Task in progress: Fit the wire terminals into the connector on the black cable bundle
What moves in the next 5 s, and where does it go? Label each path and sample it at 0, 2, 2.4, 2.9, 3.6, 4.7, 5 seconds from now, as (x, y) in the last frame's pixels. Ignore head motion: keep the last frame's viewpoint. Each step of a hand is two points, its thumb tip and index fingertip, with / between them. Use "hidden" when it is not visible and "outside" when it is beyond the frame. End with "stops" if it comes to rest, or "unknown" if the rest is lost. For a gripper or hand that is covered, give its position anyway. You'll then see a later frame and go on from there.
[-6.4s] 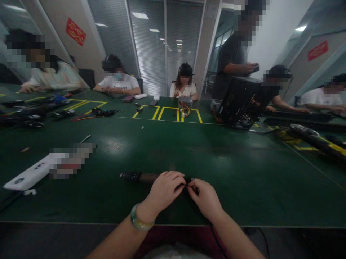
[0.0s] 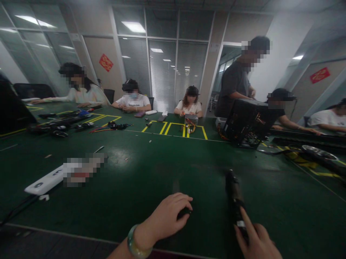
black cylindrical electric screwdriver with cable: (237, 204) (170, 199) (166, 196) stops
left hand: (187, 217)/(192, 212) (185, 208)/(183, 193) (177, 204)/(180, 190) (186, 209)/(194, 195) (191, 204)/(194, 202) (190, 205)/(194, 200) (189, 204)/(194, 198)
right hand: (242, 234)/(236, 212) (217, 237)/(222, 249) (209, 233)/(212, 224) (206, 221)/(204, 223) (205, 211)/(202, 211) (202, 208)/(200, 208) (203, 208)/(201, 208)

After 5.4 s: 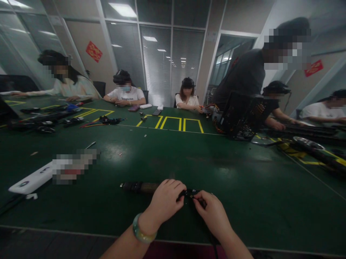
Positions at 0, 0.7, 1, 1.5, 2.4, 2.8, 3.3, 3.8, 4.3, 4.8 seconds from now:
right hand: (198, 200)/(196, 202) (194, 198)/(193, 201) (196, 198)/(194, 201) (193, 196)/(190, 198) (192, 197)/(189, 199) (194, 195)/(190, 198) (192, 198)/(190, 201) (194, 199)/(192, 203) stops

